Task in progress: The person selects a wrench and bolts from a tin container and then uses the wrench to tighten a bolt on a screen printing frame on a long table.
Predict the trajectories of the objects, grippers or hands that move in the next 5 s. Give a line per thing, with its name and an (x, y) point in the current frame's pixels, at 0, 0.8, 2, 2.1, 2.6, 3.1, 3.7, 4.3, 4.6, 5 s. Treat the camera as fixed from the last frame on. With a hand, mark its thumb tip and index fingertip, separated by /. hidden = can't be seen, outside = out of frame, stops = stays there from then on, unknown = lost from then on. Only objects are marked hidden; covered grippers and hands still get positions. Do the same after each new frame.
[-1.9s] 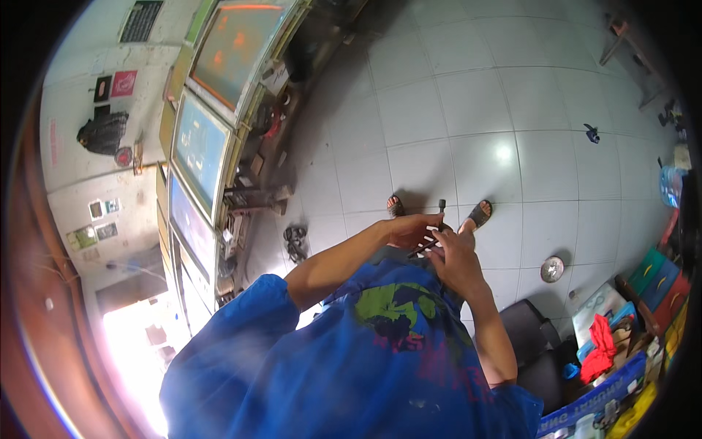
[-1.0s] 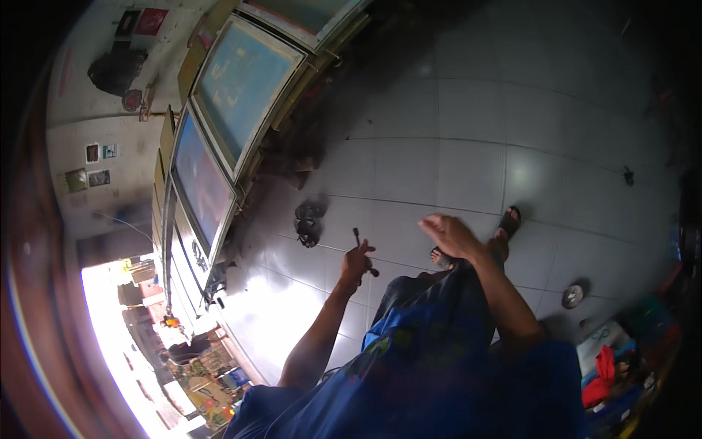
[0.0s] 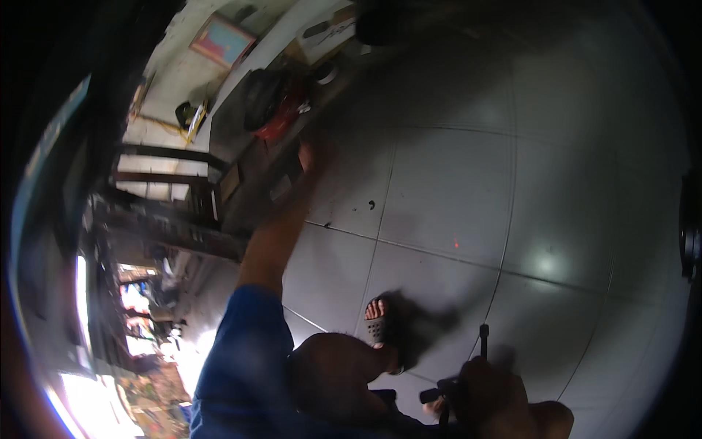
Y-shaped socket wrench: (474, 381) (415, 362) (457, 317) (455, 304) (502, 305) (538, 281) (534, 265) (541, 340) (521, 358) (487, 416)
crumpled dark bag: (263, 97) (249, 103) (228, 152) (211, 167) (218, 163) stops
orange-handled tool: hidden hidden hidden hidden hidden (245, 123) (237, 130) (270, 115) stops
left hand: (330, 138)/(319, 129) (279, 110)/(272, 115) (223, 136)/(221, 137) (221, 145)/(222, 140) (288, 127)/(273, 109) (247, 125)/(245, 124) (230, 136)/(227, 134) (287, 136)/(271, 109) (292, 134)/(268, 105) (280, 128)/(267, 105)
right hand: (448, 386)/(468, 377) (395, 368)/(410, 365) (441, 317)/(451, 321) (439, 307)/(450, 310) (487, 299)/(506, 309) (523, 278)/(539, 289) (518, 266)/(536, 275) (531, 307)/(539, 338) (506, 341)/(516, 353) (470, 401)/(481, 401)

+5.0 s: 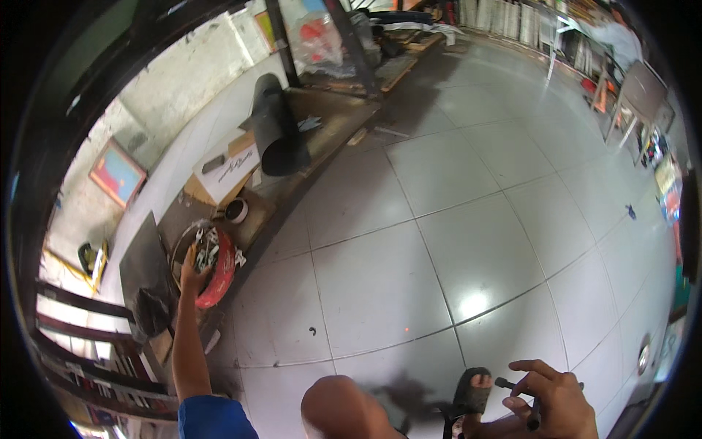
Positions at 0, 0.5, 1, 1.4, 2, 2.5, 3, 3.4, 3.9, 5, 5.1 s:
Y-shaped socket wrench: (535, 396) (554, 359) (529, 347) (543, 332) (537, 333) (538, 333) (536, 334) (533, 331) (545, 337) (550, 333) (550, 331)
orange-handled tool: (201, 254) (205, 259) (205, 259) (200, 266) (209, 268) (208, 267) (208, 277) (210, 273) (214, 258) (174, 244) (177, 240)
left hand: (210, 267)/(194, 243) (241, 255)/(234, 261) (257, 250)/(237, 243) (222, 276)/(205, 280) (243, 284)/(218, 278) (242, 290)/(221, 286) (241, 285)/(223, 285) (245, 266)/(226, 273) (233, 270)/(210, 257) (184, 251)/(178, 253) (186, 249)/(180, 251)
right hand: (514, 400)/(522, 394) (539, 363)/(544, 357) (517, 355)/(523, 351) (531, 335)/(538, 336) (523, 330)/(530, 334) (525, 330)/(534, 336) (521, 332)/(531, 335) (522, 332)/(530, 333) (535, 333)/(542, 334) (537, 327)/(544, 334) (537, 325)/(543, 333)

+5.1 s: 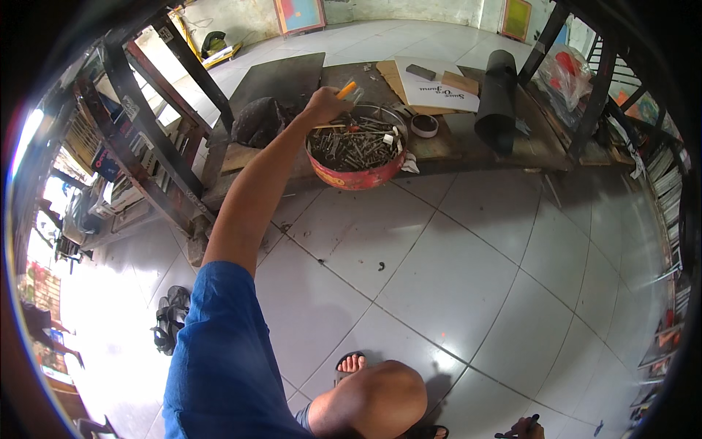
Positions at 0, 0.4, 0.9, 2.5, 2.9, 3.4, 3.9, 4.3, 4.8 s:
Y-shaped socket wrench: (522, 431) (529, 425) (527, 424) (424, 344) (442, 258) (495, 208) (474, 286) (468, 281) (472, 261)
round red tin of bolts and tools: (356, 146) (356, 147) (349, 147) (358, 357) (351, 330) stops
orange-handled tool: (346, 91) (344, 86) (326, 128) (340, 349) (335, 335) (335, 335) (332, 365) stops
left hand: (350, 106)/(339, 102) (355, 100)/(345, 105) (330, 108)/(308, 113) (353, 398)/(350, 388) (312, 379)/(294, 375) (371, 317)/(351, 300) (381, 355)/(362, 352) (347, 309)/(319, 304) (408, 344)/(389, 329)
right hand: (523, 419)/(516, 428) (525, 416)/(516, 427) (526, 413)/(519, 422) (405, 349)/(419, 350) (421, 268)/(425, 272) (475, 219)/(461, 217) (449, 302)/(435, 296) (446, 297)/(435, 290) (450, 275)/(438, 270)

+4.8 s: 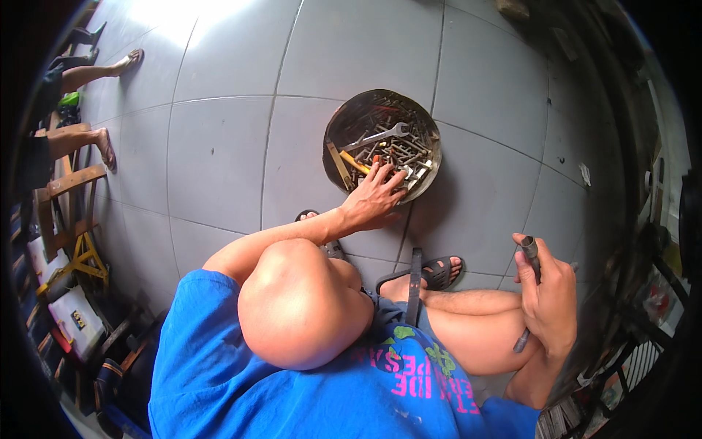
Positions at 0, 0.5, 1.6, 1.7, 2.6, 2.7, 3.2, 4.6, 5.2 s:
Y-shaped socket wrench: (539, 278) (545, 232) (453, 182) (454, 181) (445, 176) (444, 178) (442, 186) outside hidden
round red tin of bolts and tools: (382, 148) (382, 148) (387, 162) (388, 160) (387, 154) (386, 157) (367, 164) (91, 77) hidden
orange-handled tool: (355, 164) (355, 164) (364, 174) (365, 172) (364, 170) (363, 175) (343, 186) (50, 154) hidden
left hand: (397, 216)/(405, 189) (305, 155)/(292, 145) (336, 173)/(333, 151) (336, 172)/(333, 150) (335, 168)/(332, 145) (337, 172)/(335, 152) (310, 189)/(304, 168) (40, 162)/(59, 129) unknown
right hand: (521, 257)/(520, 241) (521, 222)/(525, 227) (437, 163)/(445, 165) (434, 163)/(442, 164) (434, 162)/(437, 160) (434, 163)/(435, 162) (427, 165)/(427, 159) outside unknown

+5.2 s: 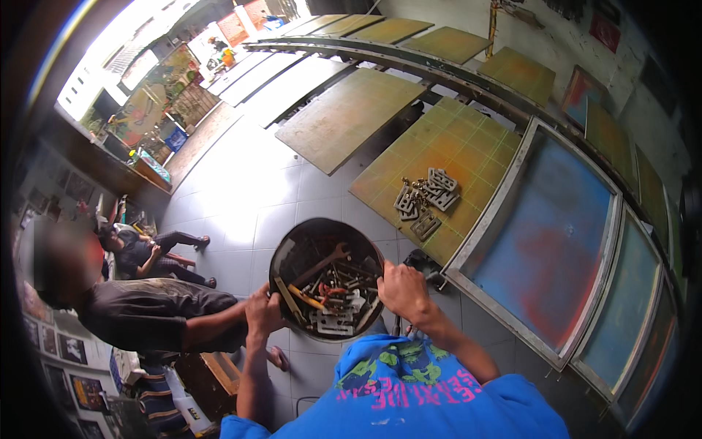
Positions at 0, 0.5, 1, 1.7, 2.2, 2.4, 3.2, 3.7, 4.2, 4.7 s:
Y-shaped socket wrench: (400, 305) (371, 199) (378, 158) (394, 149) (404, 144) (402, 138) (471, 157) (460, 155) stops
round red tin of bolts and tools: (328, 279) (338, 166) (359, 134) (362, 135) (368, 128) (368, 123) (366, 118) stops
orange-handled tool: (306, 297) (316, 170) (340, 134) (346, 131) (350, 129) (350, 124) (349, 117) stops
dark open-ended wrench: hidden hidden hidden hidden hidden hidden hidden (260, 100) (298, 129) (347, 282)
left hand: (276, 294)/(277, 286) (299, 158)/(303, 158) (332, 121)/(330, 123) (336, 121)/(340, 125) (361, 104)/(363, 109) (353, 98)/(354, 100) (251, 136)/(256, 138) (251, 110)/(252, 121) (295, 124)/(302, 124) (352, 295)/(357, 286)
right hand: (380, 280)/(388, 276) (372, 176)/(377, 182) (385, 148)/(396, 149) (383, 147)/(396, 150) (405, 139)/(410, 147) (403, 129)/(410, 138) (463, 154)/(474, 153) (449, 194)/(457, 194) (378, 234)/(389, 233) (343, 296)/(355, 301)

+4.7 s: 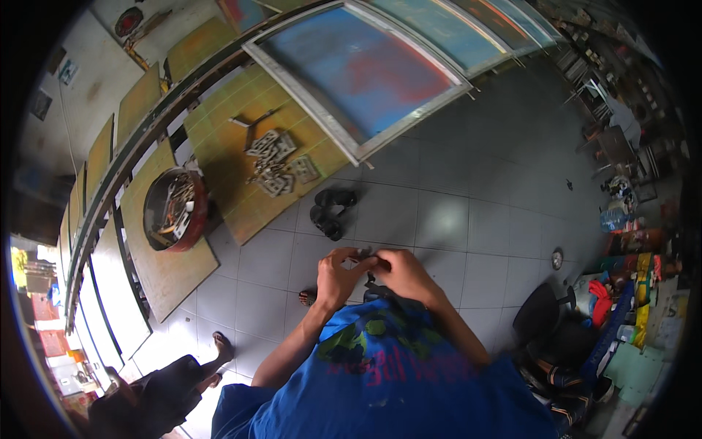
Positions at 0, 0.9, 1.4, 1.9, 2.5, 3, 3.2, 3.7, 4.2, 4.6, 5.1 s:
dark open-ended wrench: (364, 257) (519, 144) (494, 97) (479, 86) (479, 80) (476, 79) (476, 85) (473, 107) (399, 147) (387, 158) (380, 148)
left hand: (372, 258)/(361, 254) (472, 151)/(467, 150) (458, 90)/(454, 84) (441, 89)/(432, 77) (440, 90)/(431, 78) (443, 89)/(432, 73) (446, 84)/(435, 70) (421, 95)/(414, 82) (358, 122)/(338, 108) (381, 121)/(356, 107) (379, 122)/(356, 110)
right hand: (371, 268)/(374, 258) (514, 151)/(510, 155) (494, 110)/(489, 108) (480, 100)/(474, 98) (478, 93)/(472, 93) (473, 92)/(480, 95) (473, 99)/(476, 101) (479, 120)/(474, 125) (402, 157)/(397, 159) (397, 166)/(395, 164) (392, 155)/(393, 154)

